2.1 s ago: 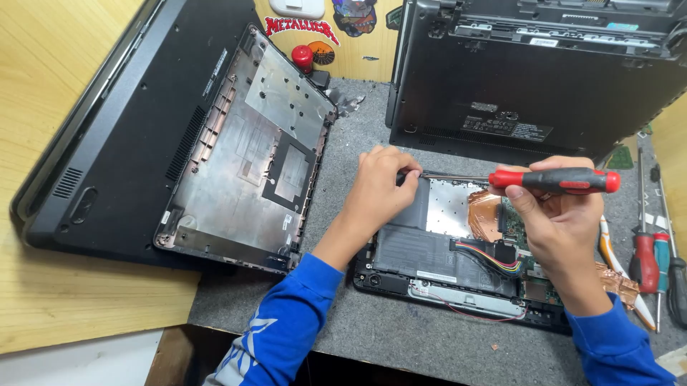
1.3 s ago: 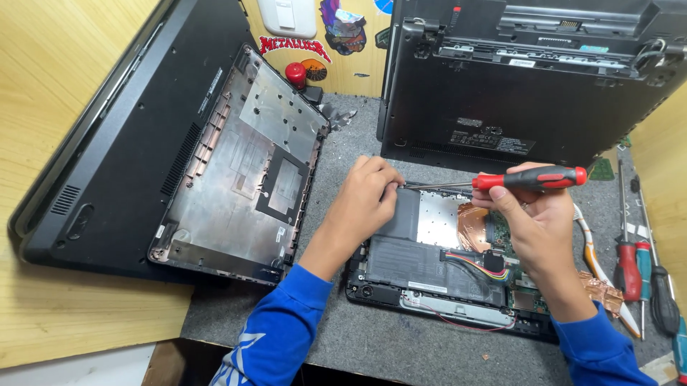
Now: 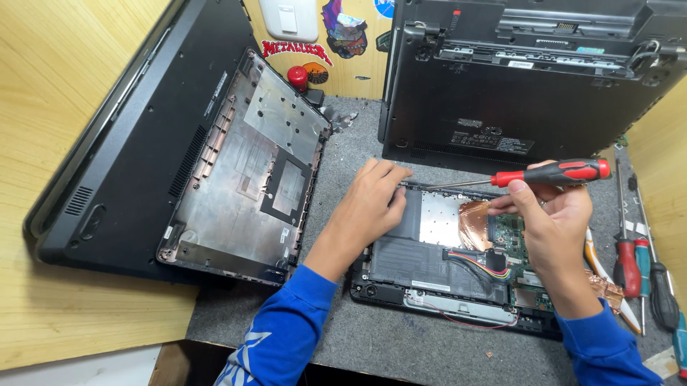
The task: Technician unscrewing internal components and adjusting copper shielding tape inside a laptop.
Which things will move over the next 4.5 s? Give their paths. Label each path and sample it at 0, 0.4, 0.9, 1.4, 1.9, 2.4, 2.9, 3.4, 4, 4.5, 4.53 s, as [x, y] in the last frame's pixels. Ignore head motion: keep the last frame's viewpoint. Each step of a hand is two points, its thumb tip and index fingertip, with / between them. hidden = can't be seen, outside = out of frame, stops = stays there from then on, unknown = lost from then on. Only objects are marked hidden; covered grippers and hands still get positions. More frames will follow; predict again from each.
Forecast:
red and black screwdriver: [522, 177] [507, 155] [487, 153] [498, 162] [481, 214] [484, 210] [499, 195] [506, 195] stops
left hand: [399, 190]/[410, 175] [403, 199]/[402, 192] [401, 200]/[396, 197] [400, 194]/[400, 192] [404, 194]/[404, 181] [405, 185]/[406, 190] [409, 179]/[406, 189] [413, 181]/[412, 184] [415, 183]/[409, 192] stops
right hand: [514, 180]/[526, 175] [496, 160]/[510, 142] [476, 156]/[486, 138] [488, 167]/[501, 153] [463, 218]/[483, 208] [466, 213]/[487, 202] [487, 195]/[507, 187] [491, 192]/[515, 186] [494, 192]/[518, 185] stops

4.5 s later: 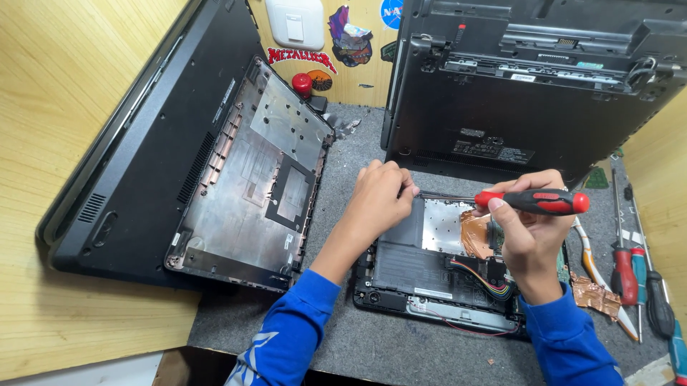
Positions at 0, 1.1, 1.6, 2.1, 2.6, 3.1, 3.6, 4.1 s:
red and black screwdriver: [507, 200] [488, 216] [493, 211] [499, 206] [503, 200] stops
right hand: [493, 199]/[514, 192] [470, 212]/[489, 208] [475, 207]/[494, 204] [484, 206]/[505, 197] [488, 198]/[509, 191] [498, 191]/[499, 197] [498, 190]/[502, 197] [496, 189]/[508, 187]

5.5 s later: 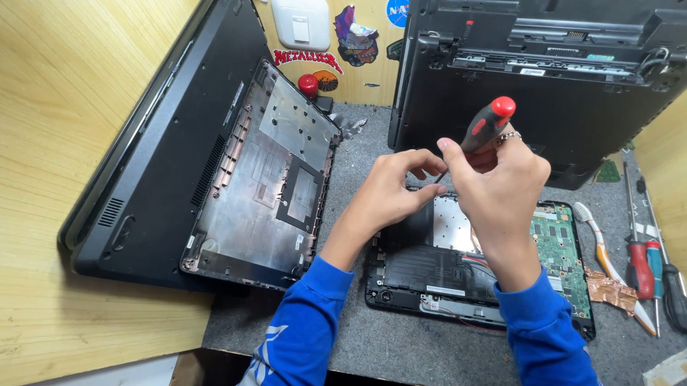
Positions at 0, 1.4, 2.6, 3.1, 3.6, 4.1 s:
red and black screwdriver: [473, 143] [472, 146] [459, 138] [468, 142] [604, 165] [645, 189]
left hand: [444, 189]/[445, 175] [445, 175]/[445, 172] [439, 179]/[446, 176] [441, 182]/[451, 176] [340, 220]/[350, 209] [328, 250]/[332, 249]
right hand: [446, 141]/[467, 151] [435, 157]/[457, 143] [436, 155]/[448, 140] [436, 157]/[452, 141] [578, 161]/[589, 149] [644, 178]/[635, 176]

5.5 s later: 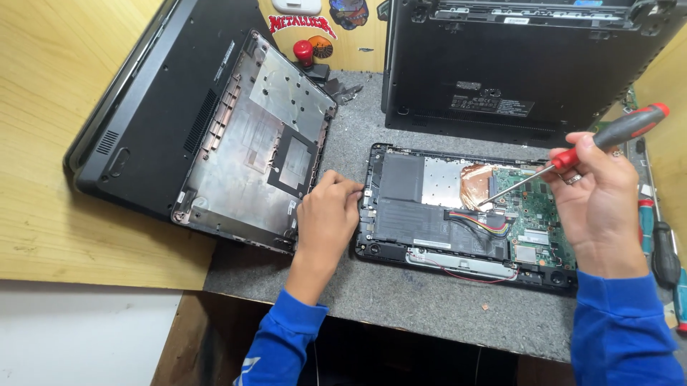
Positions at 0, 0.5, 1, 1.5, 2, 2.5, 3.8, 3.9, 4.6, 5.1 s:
red and black screwdriver: [586, 149] [586, 151] [586, 152] [568, 158] [434, 134] [436, 144] [379, 143] [385, 143] [379, 142] [383, 154]
left hand: [355, 192]/[359, 191] [369, 193]/[371, 192] [370, 198]/[377, 196] [354, 195]/[359, 200] [355, 184]/[347, 199] [356, 198]/[371, 193] [378, 189]/[377, 179] [383, 184]/[376, 177] [380, 182]/[381, 179] [380, 187]/[370, 187]
right hand: [582, 137]/[571, 139] [582, 137]/[573, 141] [578, 142]/[570, 144] [561, 150]/[558, 144] [415, 136]/[416, 132] [422, 143]/[421, 135] [366, 165]/[369, 149] [358, 166]/[373, 151] [374, 161]/[378, 151] [350, 172]/[378, 160]

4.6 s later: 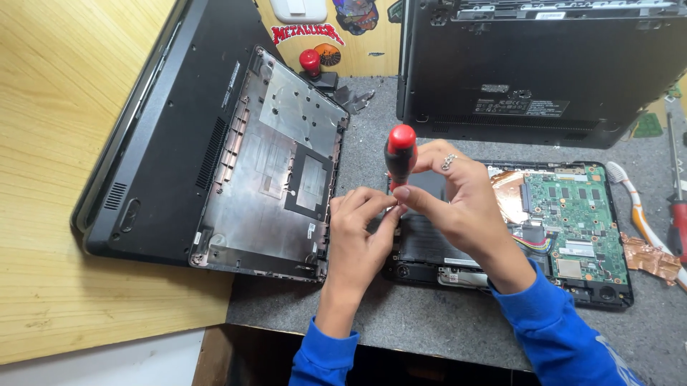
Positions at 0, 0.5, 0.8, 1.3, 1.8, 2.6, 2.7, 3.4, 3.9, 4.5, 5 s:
red and black screwdriver: [400, 168] [406, 183] [389, 188] [651, 236] [515, 285] [555, 269] [555, 267] [562, 266] [558, 266] stops
opened laptop with exposed battery and motherboard: [503, 231] [503, 231] [503, 231] [503, 231] [491, 219] [486, 205] stops
left hand: [402, 207]/[402, 203] [402, 212]/[391, 213] [395, 216]/[400, 214] [341, 199]/[334, 179] [341, 189]/[343, 188] [442, 244]/[439, 244] [433, 239]/[437, 238] [421, 237]/[424, 234] [417, 239]/[439, 238] [430, 240]/[436, 240] [441, 247]/[429, 250]
right hand: [396, 191]/[399, 178] [370, 204]/[400, 189] [386, 208]/[383, 191] [609, 241]/[636, 221] [515, 294]/[501, 242] [532, 258]/[547, 252] [534, 257]/[549, 253] [537, 255]/[555, 249] [535, 256]/[553, 250] [532, 256]/[549, 251] [532, 258]/[545, 253]

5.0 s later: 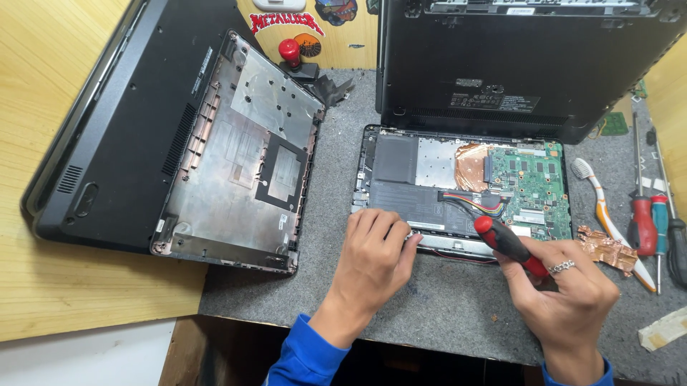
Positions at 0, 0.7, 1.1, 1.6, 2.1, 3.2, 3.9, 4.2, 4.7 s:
red and black screwdriver: [522, 255] [521, 257] [521, 257] [521, 257] [522, 257] [524, 260] [523, 261] [523, 262] [595, 215]
left hand: [416, 235]/[405, 238] [412, 239]/[413, 238] [414, 240]/[415, 238] [397, 246]/[416, 245] [416, 234]/[414, 233] [417, 239]/[418, 240] [409, 234]/[412, 236] [411, 234]/[414, 239] [407, 241]/[413, 240]
right hand: [503, 247]/[515, 243] [506, 251]/[515, 245] [502, 249]/[514, 242] [504, 247]/[515, 244] [505, 248]/[516, 242] [508, 251]/[516, 246] [505, 250]/[517, 247] [508, 253]/[517, 246] [580, 218]/[574, 187]

